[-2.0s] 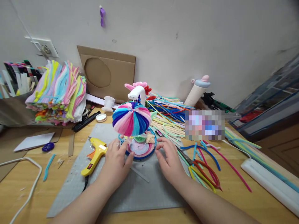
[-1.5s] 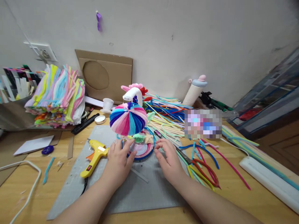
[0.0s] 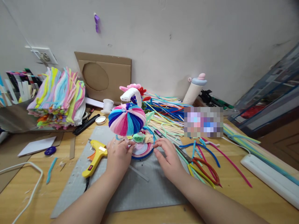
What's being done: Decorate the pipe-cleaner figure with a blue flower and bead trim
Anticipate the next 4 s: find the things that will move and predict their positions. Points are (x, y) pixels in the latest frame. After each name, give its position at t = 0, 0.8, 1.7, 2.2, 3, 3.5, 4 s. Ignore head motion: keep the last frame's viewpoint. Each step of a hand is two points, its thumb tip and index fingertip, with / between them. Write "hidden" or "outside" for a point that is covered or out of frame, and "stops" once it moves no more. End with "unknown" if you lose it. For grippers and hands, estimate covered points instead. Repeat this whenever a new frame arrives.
yellow hot glue gun: (98, 156) (98, 156) (98, 156) (98, 156) (98, 156) (97, 158) (96, 172)
left hand: (133, 144)/(134, 145) (134, 144)/(133, 141) (135, 147)/(137, 149) (155, 199)/(154, 197) (62, 156)/(60, 146) (88, 180)/(86, 182) outside
right hand: (156, 149)/(154, 149) (155, 150)/(153, 149) (156, 150)/(153, 149) (156, 149)/(153, 148) (176, 141)/(168, 138) (176, 188)/(169, 189) outside

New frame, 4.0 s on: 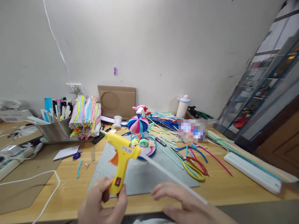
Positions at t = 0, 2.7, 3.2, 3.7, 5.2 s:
yellow hot glue gun: (122, 156) (171, 107) (171, 107) (169, 107) (173, 108)
right hand: (167, 210)/(156, 200) (159, 106)/(163, 115) (158, 105)/(163, 115) (157, 106)/(161, 114) (160, 107)/(163, 116)

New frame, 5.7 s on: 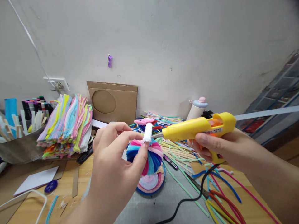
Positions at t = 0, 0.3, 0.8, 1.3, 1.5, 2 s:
colorful pipe-cleaner figure on round base: (148, 160) (148, 160) (148, 161) (147, 161) (147, 162) (146, 171)
yellow hot glue gun: (208, 129) (206, 130) (210, 132) (214, 124) (208, 126) (237, 174)
left hand: (142, 143)/(143, 140) (142, 143)/(143, 140) (142, 143)/(143, 140) (141, 144)/(142, 141) (142, 145)/(142, 142) (121, 195)/(122, 184)
right hand: (195, 138)/(194, 148) (196, 140)/(195, 146) (195, 140)/(190, 147) (208, 129)/(193, 139) (205, 128)/(191, 142) (248, 163)/(225, 179)

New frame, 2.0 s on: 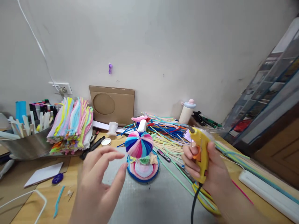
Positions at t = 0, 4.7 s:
yellow hot glue gun: (202, 149) (108, 174)

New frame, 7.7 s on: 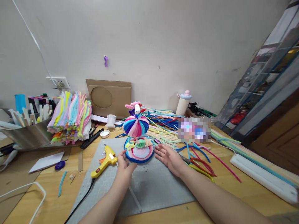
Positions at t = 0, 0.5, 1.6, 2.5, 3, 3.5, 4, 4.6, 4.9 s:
left hand: (136, 162)/(126, 151) (125, 157)/(119, 149) (126, 159)/(122, 151) (126, 158)/(121, 151) (136, 162)/(128, 171) (129, 158)/(128, 176) stops

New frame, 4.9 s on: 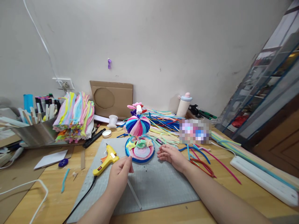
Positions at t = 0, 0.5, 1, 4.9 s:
left hand: (132, 157)/(131, 173) (121, 148)/(115, 145) (75, 107)/(72, 112) unknown

